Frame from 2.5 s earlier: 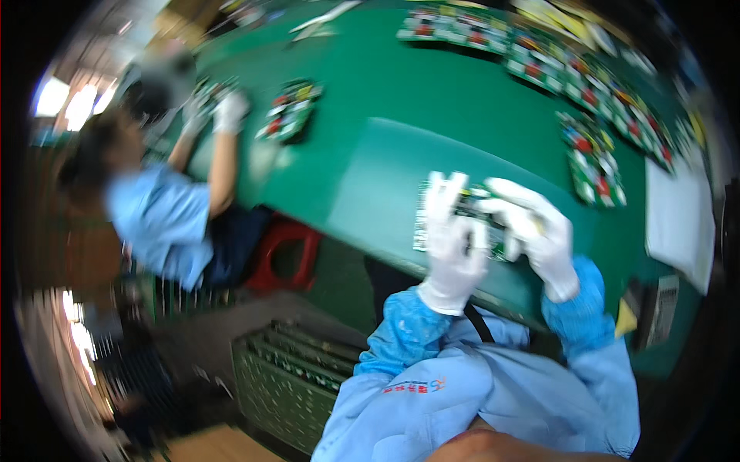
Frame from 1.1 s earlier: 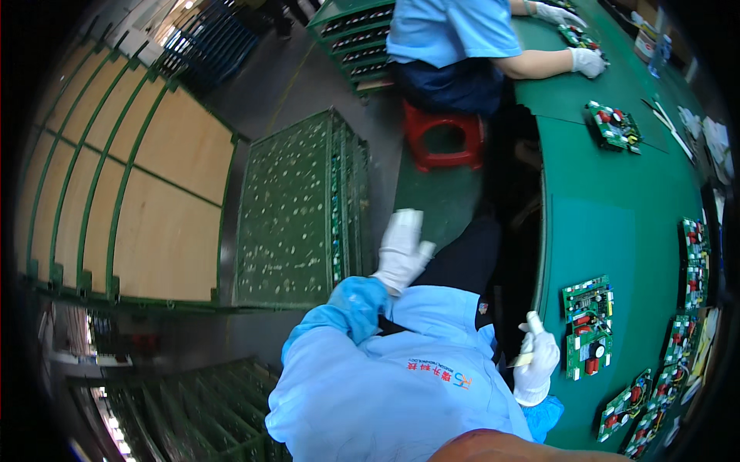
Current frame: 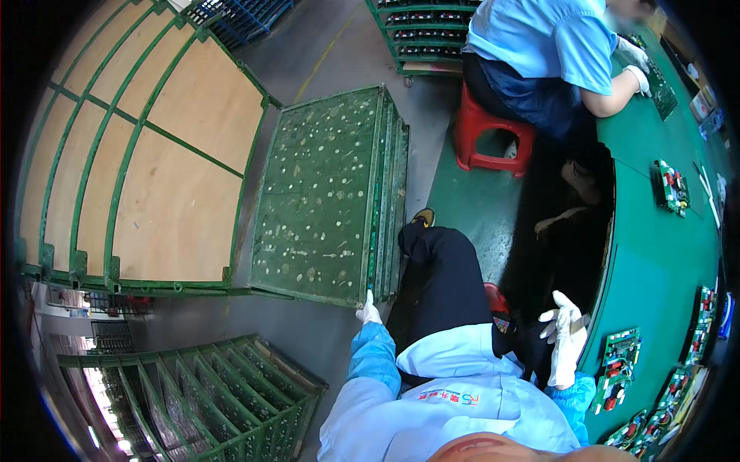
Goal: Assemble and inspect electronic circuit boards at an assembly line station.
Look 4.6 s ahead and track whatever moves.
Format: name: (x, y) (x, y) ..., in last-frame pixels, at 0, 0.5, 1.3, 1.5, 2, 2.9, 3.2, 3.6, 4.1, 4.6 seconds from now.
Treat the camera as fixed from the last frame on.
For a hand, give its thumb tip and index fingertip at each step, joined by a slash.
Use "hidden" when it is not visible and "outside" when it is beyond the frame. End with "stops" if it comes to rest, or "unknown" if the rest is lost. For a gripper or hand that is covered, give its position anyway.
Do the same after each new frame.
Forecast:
green circuit board with red capacitors: (619, 368) (619, 368) (619, 368) (619, 368) (619, 368) (619, 368) (619, 368) (611, 377) (610, 376) (602, 395)
green-framed wooden tray: (318, 196) (277, 163) (221, 173) (211, 185) (373, 181) stops
tape-wrapped flat blade tool: (580, 323) (565, 311) (576, 303) (581, 297) (594, 302) (583, 439) (583, 460) (604, 430) (614, 418) (603, 433)
left hand: (370, 289)/(361, 303) (265, 289)/(268, 290) (147, 263)/(153, 259) (144, 286)/(149, 278) (398, 233)/(407, 232) unknown
right hand: (566, 308)/(558, 297) (556, 303)/(548, 293) (568, 298)/(564, 286) (564, 290)/(559, 278) (576, 293)/(569, 280) (596, 418)/(594, 403) (596, 449)/(601, 432) (612, 419)/(619, 409) (618, 406)/(625, 396) (607, 419)/(620, 413)

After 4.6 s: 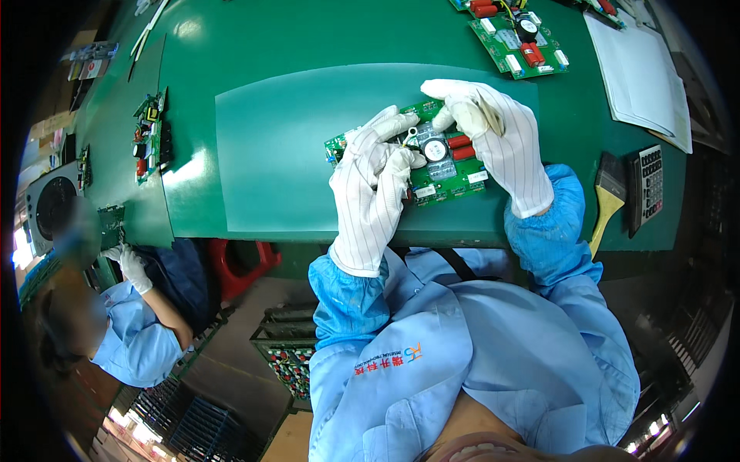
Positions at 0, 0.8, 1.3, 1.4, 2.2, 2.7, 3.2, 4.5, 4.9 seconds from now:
green circuit board with red capacitors: (414, 156) (400, 154) (400, 154) (399, 152) (403, 148) (404, 164) (401, 157) stops
tape-wrapped flat blade tool: (489, 115) (472, 126) (478, 114) (482, 113) (482, 140) (536, 98) (507, 86) stops
left hand: (404, 149)/(407, 129) (416, 160)/(411, 146) (411, 173)/(403, 163) (408, 168)/(403, 153) (420, 182)/(417, 159) (297, 205)/(287, 167) (302, 176)/(329, 137) (302, 188)/(325, 140) (303, 187)/(325, 140)
right hand: (457, 119)/(440, 91) (425, 144)/(414, 114) (441, 134)/(415, 113) (443, 131)/(415, 111) (437, 159)/(419, 134) (503, 90)/(486, 83) (478, 90)/(468, 94) stops

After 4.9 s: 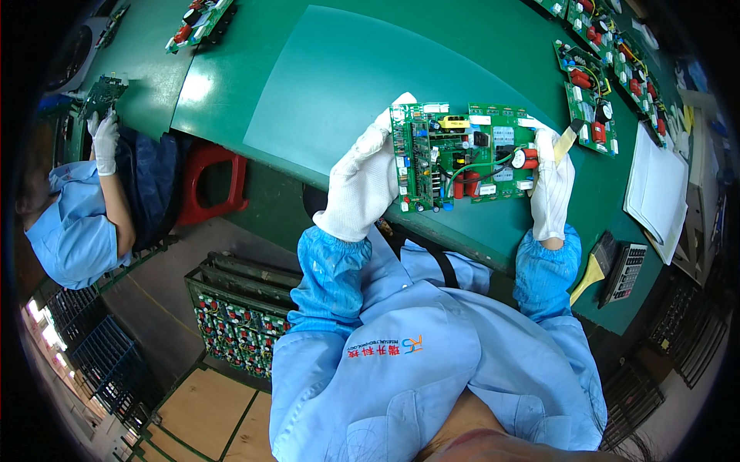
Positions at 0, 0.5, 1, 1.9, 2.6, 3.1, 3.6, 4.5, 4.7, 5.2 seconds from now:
tape-wrapped flat blade tool: (564, 143) (563, 145) (563, 145) (563, 144) (563, 144) (563, 143) (565, 149) (568, 155) stops

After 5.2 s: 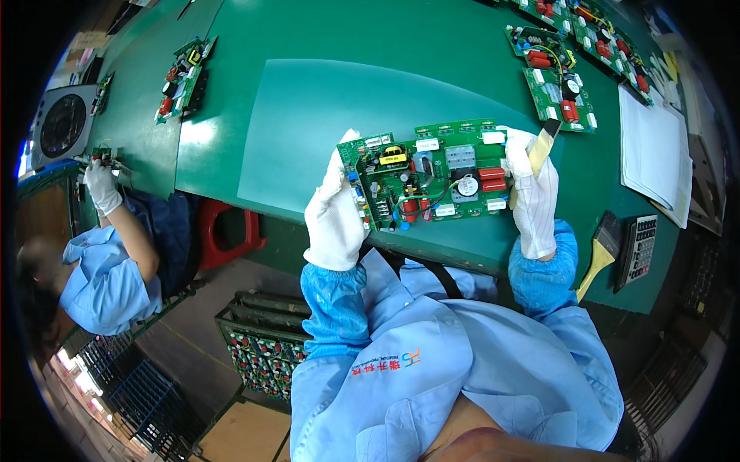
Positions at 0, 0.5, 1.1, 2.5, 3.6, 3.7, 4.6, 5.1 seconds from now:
tape-wrapped flat blade tool: (541, 148) (542, 149) (540, 148) (533, 139) stops

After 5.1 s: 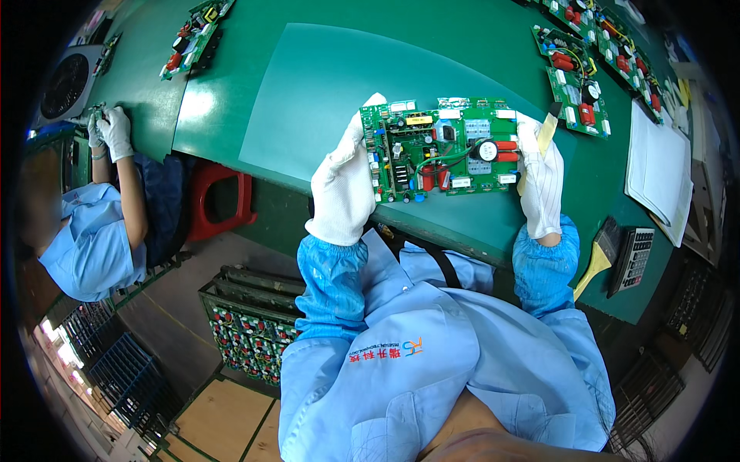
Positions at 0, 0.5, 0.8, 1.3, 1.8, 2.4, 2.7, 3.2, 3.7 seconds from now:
left hand: (353, 141)/(377, 100) (351, 139)/(378, 100) (351, 140)/(378, 100) (354, 141)/(377, 100) (368, 146)/(386, 103) (371, 149)/(391, 109) (388, 167)/(385, 108) (360, 139)/(351, 88) (374, 170)/(403, 132)
right hand: (526, 130)/(514, 124) (526, 130)/(514, 123) (526, 130)/(515, 125) (526, 131)/(515, 126) (536, 127)/(525, 120) (537, 125)/(525, 117) (537, 126)/(525, 119) (531, 126)/(523, 115) (531, 128)/(530, 103)

